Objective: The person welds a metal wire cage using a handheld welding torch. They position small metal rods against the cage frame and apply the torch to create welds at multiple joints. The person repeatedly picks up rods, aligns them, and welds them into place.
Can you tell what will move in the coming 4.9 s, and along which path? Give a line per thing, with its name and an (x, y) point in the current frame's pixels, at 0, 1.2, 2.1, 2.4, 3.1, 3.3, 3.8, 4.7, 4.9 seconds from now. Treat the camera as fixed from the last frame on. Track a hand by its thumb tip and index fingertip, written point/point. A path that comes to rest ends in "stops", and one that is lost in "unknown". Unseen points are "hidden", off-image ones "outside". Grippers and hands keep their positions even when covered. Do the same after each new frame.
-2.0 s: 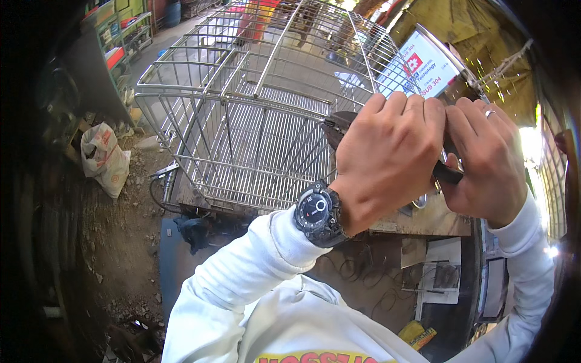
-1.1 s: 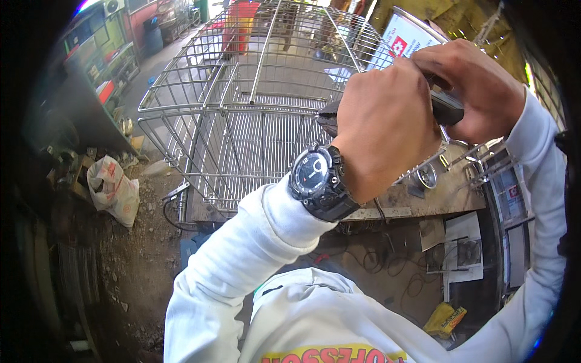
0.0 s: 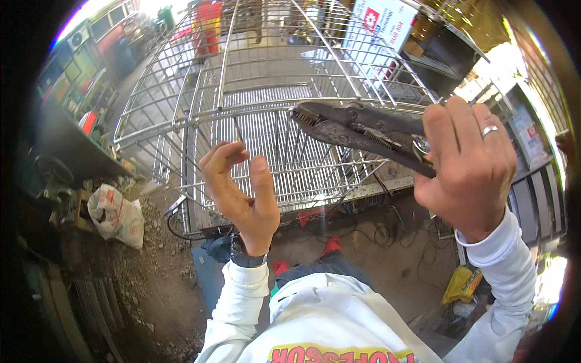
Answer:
dark locking pliers: (368, 130) (342, 60) (329, 182) (296, 160) (322, 124) (319, 120) (326, 93) (330, 144) (314, 145)
thin steel rod: hidden hidden hidden hidden hidden hidden (275, 93) (299, 116) (294, 116)
left hand: (256, 159)/(237, 146) (281, 100)/(247, 96) (244, 132)/(245, 119) (237, 136)/(244, 132) (256, 153)/(254, 128) (256, 156)/(253, 125) (260, 165)/(256, 128) (280, 115)/(284, 110) (278, 115)/(278, 112)
right hand: (446, 151)/(443, 127) (419, 58)/(398, 22) (349, 251)/(290, 206) (329, 244)/(266, 192) (309, 207)/(295, 150) (297, 197)/(298, 158) (292, 116)/(327, 167) (306, 185)/(312, 186) (292, 177)/(295, 165)

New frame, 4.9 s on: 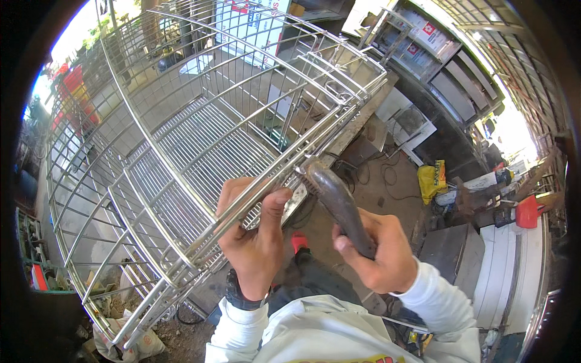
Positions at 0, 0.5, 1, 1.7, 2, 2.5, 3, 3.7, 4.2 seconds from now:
dark locking pliers: (338, 202) (327, 200) (395, 172) (343, 207) (414, 170) (364, 239) (365, 220) (342, 257) (337, 219)
thin steel rod: (290, 178) (288, 178) (294, 169) (323, 180) (319, 169) (343, 198) (321, 191) (327, 227) (302, 190)
left hand: (284, 193)/(278, 188) (275, 197)/(269, 192) (272, 201)/(270, 197) (284, 205)/(285, 201) (273, 198)/(272, 194) (271, 195)/(268, 192) (270, 188)/(263, 185) (264, 192)/(256, 193) (260, 192)/(255, 193)
right hand: (341, 246)/(333, 232) (316, 239)/(312, 224) (424, 244)/(443, 256) (319, 240)/(319, 239) (435, 232)/(446, 231) (342, 263)/(342, 258) (368, 271)/(370, 268) (325, 265)/(323, 261) (349, 258)/(347, 250)

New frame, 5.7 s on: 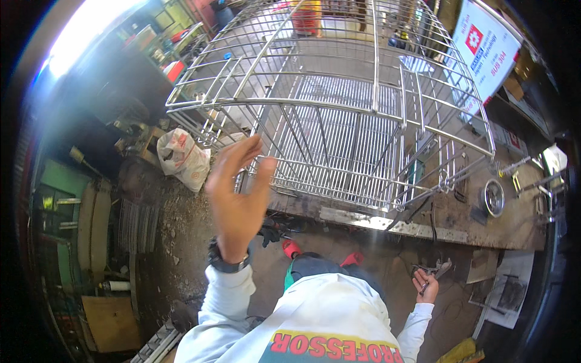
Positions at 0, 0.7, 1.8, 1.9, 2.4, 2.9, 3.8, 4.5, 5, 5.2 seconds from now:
dark locking pliers: (433, 272) (405, 254) (329, 232) (338, 221) (318, 192) (293, 172) (296, 180) (317, 187) (319, 251) (311, 208)
thin steel rod: hidden hidden (311, 137) (311, 137) (311, 137) (311, 137) (309, 137) (326, 135) (329, 208) (336, 141)
left hand: (266, 156)/(258, 140) (255, 105)/(252, 98) (248, 161)/(248, 141) (246, 158)/(247, 140) (227, 155)/(242, 145) (212, 157)/(223, 148) (233, 115)/(266, 133) (263, 138)/(269, 144) (257, 136)/(266, 143) (261, 135)/(268, 148)
right hand: (426, 275)/(428, 270) (396, 266)/(394, 261) (303, 279)/(308, 217) (300, 276)/(309, 206) (282, 261)/(282, 199) (260, 244)/(255, 187) (251, 212)/(256, 220) (293, 241)/(287, 232) (292, 265)/(294, 251) (283, 253)/(280, 240)

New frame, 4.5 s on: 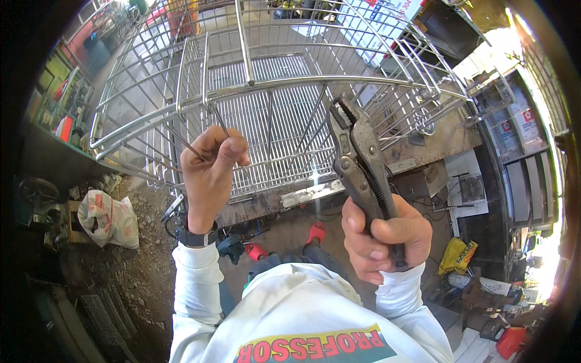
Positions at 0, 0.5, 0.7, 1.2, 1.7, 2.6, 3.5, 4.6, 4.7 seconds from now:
dark locking pliers: (361, 168) (342, 234) (357, 196) (339, 234) (409, 246) (419, 197) (403, 185) (392, 183) (394, 171)
thin steel rod: (324, 113) (322, 191) (334, 117) (337, 192) (421, 170) hidden hidden (365, 189) (355, 199)
left hand: (239, 143)/(241, 149) (231, 142)/(237, 149) (235, 139)/(241, 155) (241, 142)/(244, 157) (239, 143)/(244, 152) (193, 173)/(178, 161) (400, 212)/(391, 215) (387, 216)/(371, 216) (380, 213)/(362, 208)
right hand: (375, 232)/(344, 230) (326, 263)/(313, 250) (359, 251)/(327, 244) (326, 260)/(313, 248) (390, 273)/(379, 248) (406, 205)/(401, 200) (396, 208)/(388, 203) (392, 195)/(390, 192) (392, 178)/(392, 177)

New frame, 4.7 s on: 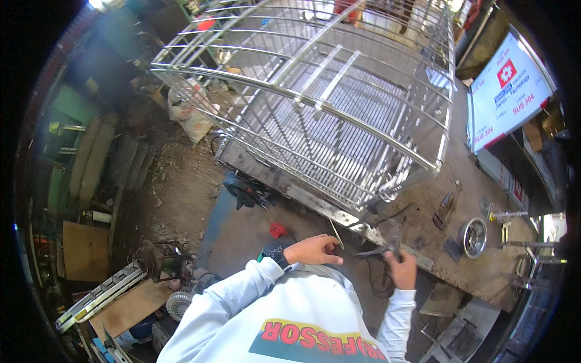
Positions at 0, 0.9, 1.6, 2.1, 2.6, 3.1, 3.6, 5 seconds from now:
dark locking pliers: (390, 245) hidden hidden (425, 231) (425, 231) (425, 231) hidden hidden
left hand: (339, 262)/(335, 246) (223, 115)/(225, 96) (229, 131)/(249, 115) (258, 232)/(270, 222) (366, 315)/(371, 304) (424, 314)/(425, 307) (474, 286)/(477, 279) (469, 289)/(476, 278)
right hand: (388, 252)/(392, 253) (427, 221)/(428, 197) (400, 242)/(407, 232) (318, 269)/(328, 268) (376, 346)/(379, 344) (396, 353)/(393, 351) (402, 327)/(400, 326) (458, 258)/(455, 257)

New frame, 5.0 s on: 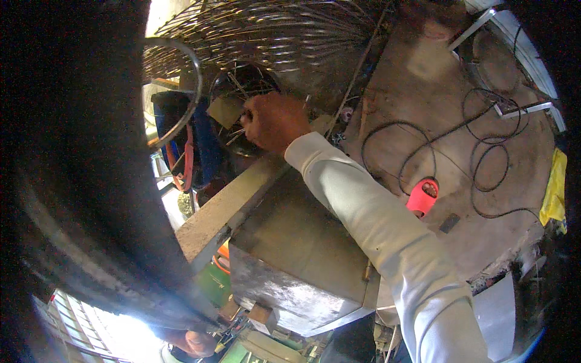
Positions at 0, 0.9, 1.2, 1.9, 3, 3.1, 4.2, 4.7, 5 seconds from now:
bunch of bent steel wire pieces: (236, 135) hidden hidden hidden (263, 118) (261, 120) hidden (282, 120) (261, 148)
right hand: (248, 118)/(256, 116) (240, 101)/(245, 89) (251, 88)/(255, 77) (277, 132)/(281, 126) (259, 126)/(267, 125) (258, 126)/(266, 124) (237, 125)/(252, 116) (274, 135)/(276, 128) (286, 134)/(282, 126)

